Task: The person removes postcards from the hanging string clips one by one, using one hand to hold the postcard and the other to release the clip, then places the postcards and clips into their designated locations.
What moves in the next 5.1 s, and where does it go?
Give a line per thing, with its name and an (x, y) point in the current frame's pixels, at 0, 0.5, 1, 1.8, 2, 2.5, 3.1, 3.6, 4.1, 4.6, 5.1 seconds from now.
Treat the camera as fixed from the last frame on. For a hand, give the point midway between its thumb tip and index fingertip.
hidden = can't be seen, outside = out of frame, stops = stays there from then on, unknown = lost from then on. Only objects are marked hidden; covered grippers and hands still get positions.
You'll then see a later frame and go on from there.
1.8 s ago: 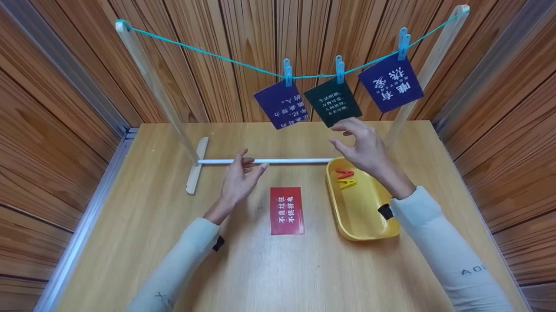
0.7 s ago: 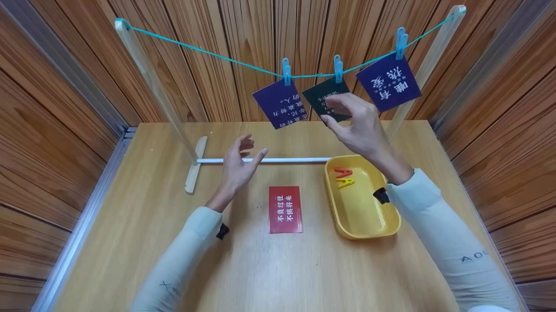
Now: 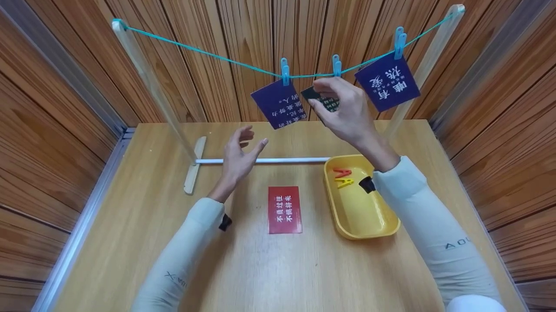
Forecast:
purple postcard with lines of white text: (279, 104) (279, 104) (279, 104) (279, 104) (278, 103) (277, 106) (279, 109) (280, 106) (278, 105) (277, 108) (274, 115)
blue clothespin: (285, 72) (285, 72) (285, 72) (285, 72) (284, 68) (285, 71) (285, 76) (282, 73) (285, 64) (292, 60) (294, 73)
left hand: (263, 134) (267, 125) (271, 113) (278, 108) (279, 107) (278, 108) (277, 111) (279, 109) (276, 110) (277, 114) (274, 120)
right hand: (315, 93) (309, 85) (299, 73) (287, 66) (285, 65) (285, 65) (283, 72) (281, 64) (285, 54) (294, 53) (296, 67)

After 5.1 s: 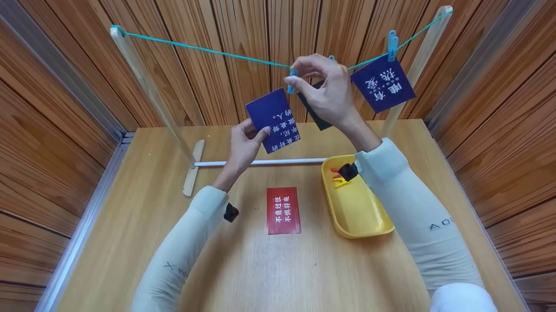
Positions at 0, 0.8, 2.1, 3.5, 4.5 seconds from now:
purple postcard with lines of white text: (273, 120) (272, 137) (277, 172) (283, 208) (283, 209)
blue clothespin: (292, 81) (306, 108) (327, 156) (341, 191) (341, 191)
left hand: (273, 124) (271, 139) (276, 170) (277, 200) (275, 200)
right hand: (294, 74) (305, 105) (325, 157) (342, 195) (345, 195)

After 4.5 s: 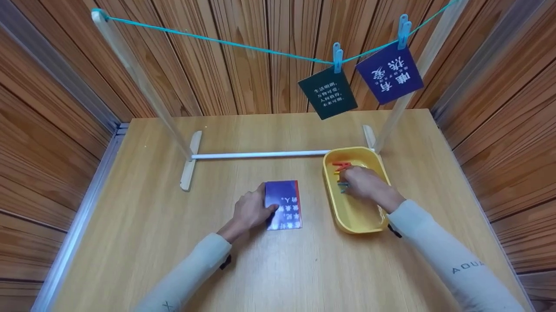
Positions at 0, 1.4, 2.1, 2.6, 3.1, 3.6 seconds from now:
left hand: (275, 194) (276, 186) (270, 149) (272, 128) (283, 121) (293, 115)
right hand: (346, 189) (346, 176) (352, 143) (358, 113) (357, 84) (355, 59)

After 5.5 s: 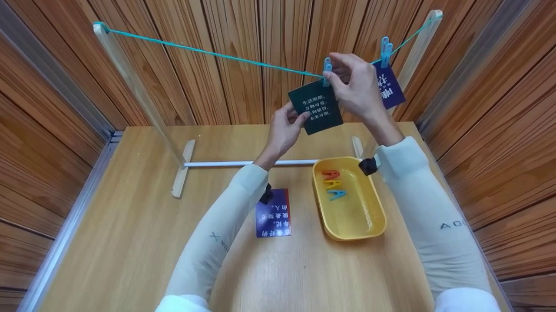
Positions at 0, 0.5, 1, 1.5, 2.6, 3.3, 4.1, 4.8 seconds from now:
dark green postcard: (315, 107) (314, 111) (314, 112) (315, 112) (306, 123) (291, 133) (282, 148) (274, 166)
blue clothespin: (328, 71) (326, 78) (327, 79) (328, 78) (341, 66) (355, 77) (345, 110) (334, 138)
left hand: (313, 107) (311, 111) (311, 113) (313, 112) (305, 124) (289, 134) (279, 147) (272, 165)
right hand: (331, 64) (329, 70) (329, 73) (328, 69) (345, 58) (360, 72) (347, 111) (335, 140)

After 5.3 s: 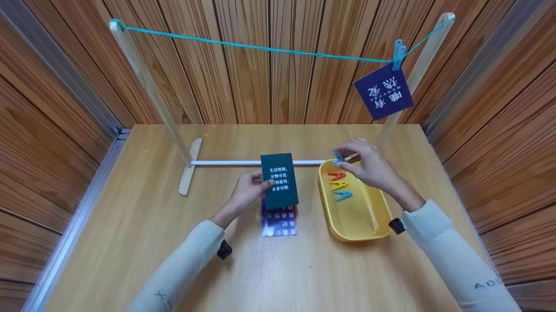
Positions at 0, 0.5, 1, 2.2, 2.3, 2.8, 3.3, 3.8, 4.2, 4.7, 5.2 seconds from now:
dark green postcard: (279, 181) (274, 195) (277, 205) (277, 212) stops
blue clothespin: (339, 158) (339, 175) (339, 192) (340, 203) (341, 204) (340, 204) (340, 203) (338, 201) (338, 200) (342, 194) (342, 196)
left hand: (277, 177) (272, 190) (275, 200) (269, 198) (269, 199) (269, 200) (271, 201) (270, 201) (270, 201) (269, 199) (274, 191)
right hand: (338, 160) (338, 176) (340, 193) (342, 211) (342, 211) (343, 208) (340, 208) (339, 205) (339, 204) (342, 197) (342, 191)

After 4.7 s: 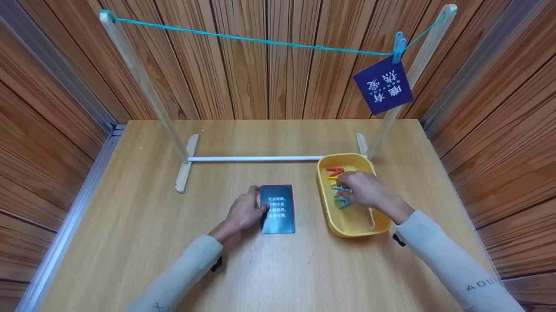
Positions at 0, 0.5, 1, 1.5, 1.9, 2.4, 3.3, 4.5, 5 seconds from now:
left hand: (268, 195) (272, 187) (282, 181) (282, 165) (288, 149) (303, 131) (334, 103) (375, 93) (375, 90)
right hand: (341, 193) (341, 187) (344, 169) (352, 151) (360, 138) (379, 107) (400, 54) (401, 40) (399, 39)

